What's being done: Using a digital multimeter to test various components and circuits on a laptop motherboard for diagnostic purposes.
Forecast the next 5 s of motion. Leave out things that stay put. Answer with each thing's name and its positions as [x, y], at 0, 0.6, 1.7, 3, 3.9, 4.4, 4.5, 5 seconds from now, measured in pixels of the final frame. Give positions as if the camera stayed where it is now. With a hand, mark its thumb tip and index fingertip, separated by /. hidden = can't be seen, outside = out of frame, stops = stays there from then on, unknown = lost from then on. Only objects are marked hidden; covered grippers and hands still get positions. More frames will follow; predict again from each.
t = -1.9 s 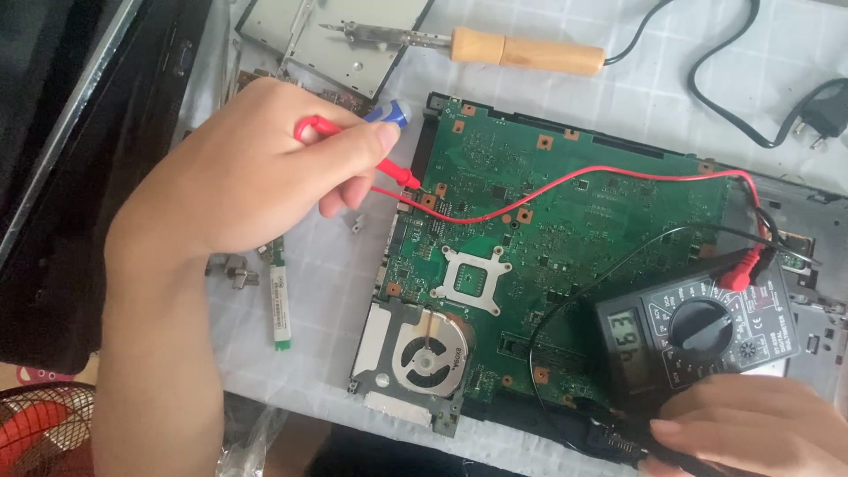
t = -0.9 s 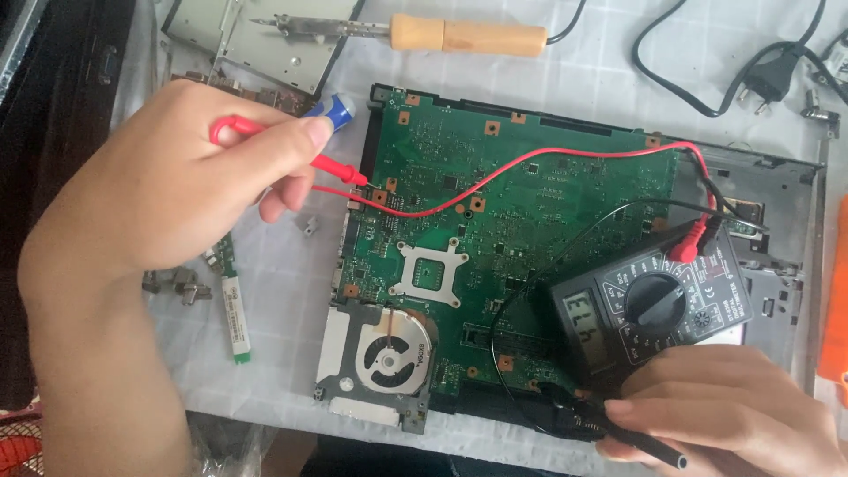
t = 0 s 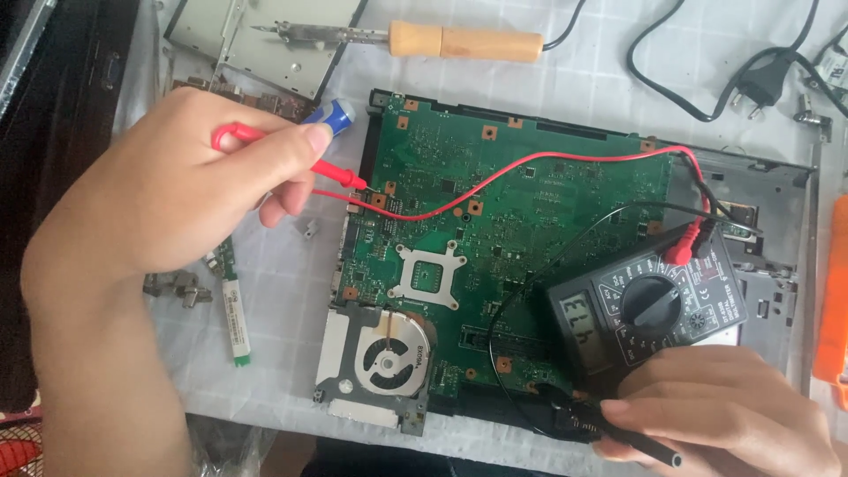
red multimeter probe: [318, 166] [317, 167] [318, 165] [314, 165] [316, 168] [355, 192] [361, 196] [362, 199]
left hand: [318, 127]/[272, 228] [318, 126]/[274, 231] [322, 126]/[273, 231] [317, 131]/[268, 228] [316, 137]/[269, 231] [360, 165]/[305, 246] [365, 170]/[310, 250] [368, 172]/[310, 250]

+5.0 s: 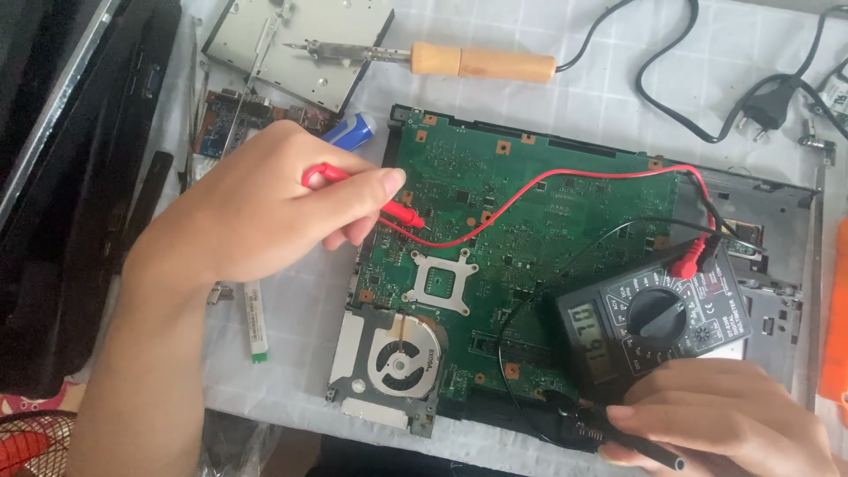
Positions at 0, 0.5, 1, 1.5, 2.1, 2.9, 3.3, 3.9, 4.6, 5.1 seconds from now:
left hand: [391, 181]/[334, 252] [395, 181]/[334, 253] [393, 181]/[333, 253] [394, 181]/[333, 253] [396, 180]/[334, 253] [398, 182]/[338, 254] [387, 175]/[329, 246] [391, 171]/[330, 246] stops

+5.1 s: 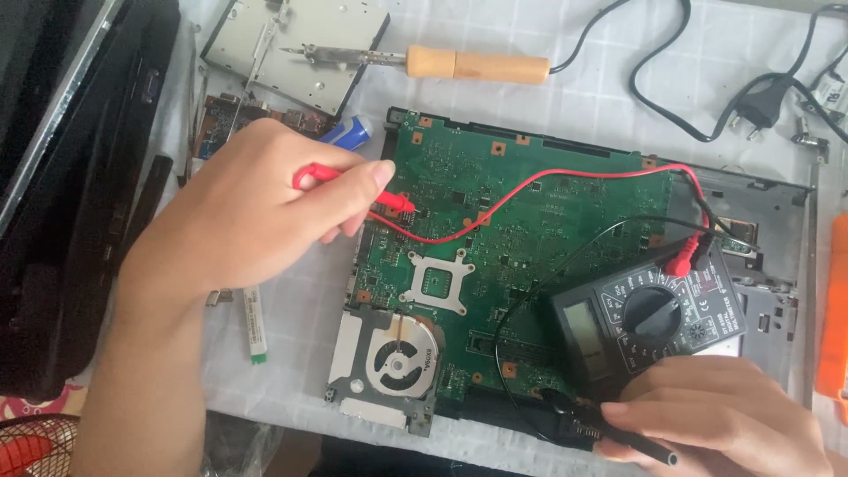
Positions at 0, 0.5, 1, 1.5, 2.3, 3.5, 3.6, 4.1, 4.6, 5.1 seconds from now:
red multimeter probe: [379, 196] [377, 197] [413, 193] [415, 194] [426, 174] [433, 183] stops
left hand: [380, 169]/[326, 246] [378, 170]/[324, 248] [412, 169]/[367, 241] [415, 174]/[371, 243] [423, 151]/[394, 228] [435, 159]/[395, 234] stops

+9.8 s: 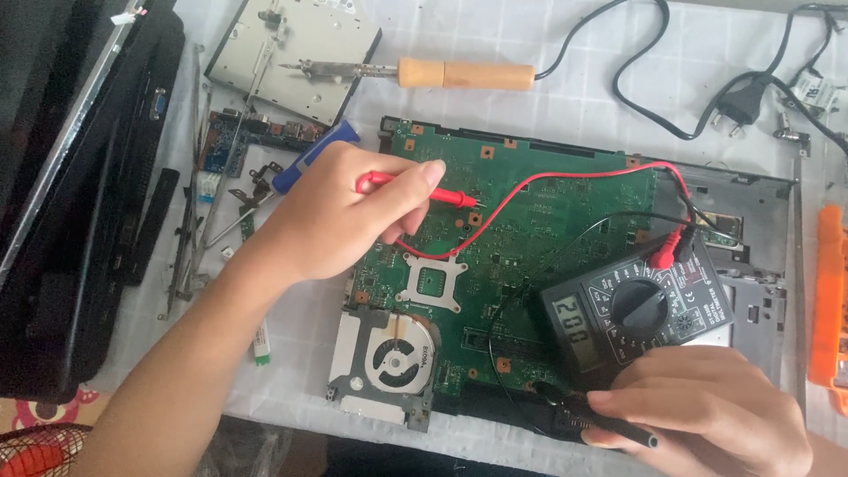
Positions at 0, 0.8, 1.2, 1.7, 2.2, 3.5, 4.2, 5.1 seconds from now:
red multimeter probe: [435, 193] [413, 173] [419, 200] [420, 206] [387, 198] stops
left hand: [437, 171]/[398, 243] [415, 147]/[398, 225] [425, 175]/[386, 247] [428, 181]/[378, 253] [397, 172]/[344, 245] stops

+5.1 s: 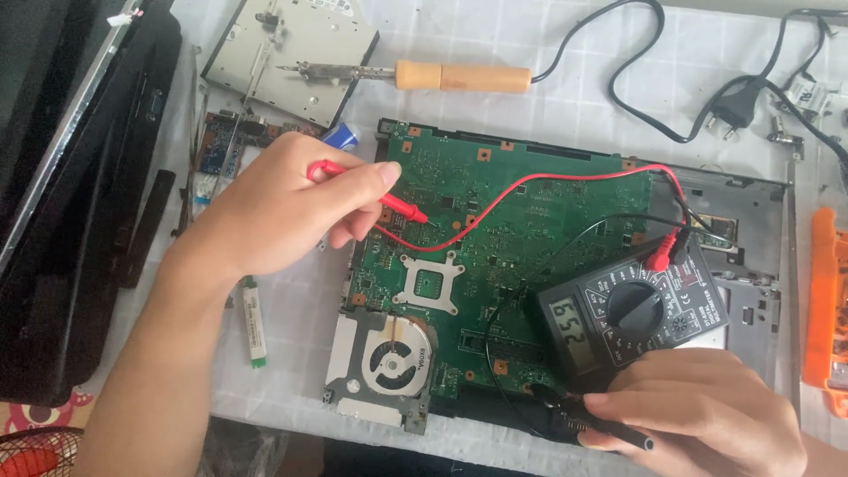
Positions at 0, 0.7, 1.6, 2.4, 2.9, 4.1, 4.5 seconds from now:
red multimeter probe: [384, 199] [386, 200] [384, 199] [385, 200] [383, 201] [409, 213] [410, 212]
left hand: [396, 171]/[348, 246] [397, 172]/[347, 248] [397, 171]/[344, 246] [398, 174]/[346, 246] [395, 176]/[346, 248] [419, 190]/[375, 261] [421, 188]/[375, 258]

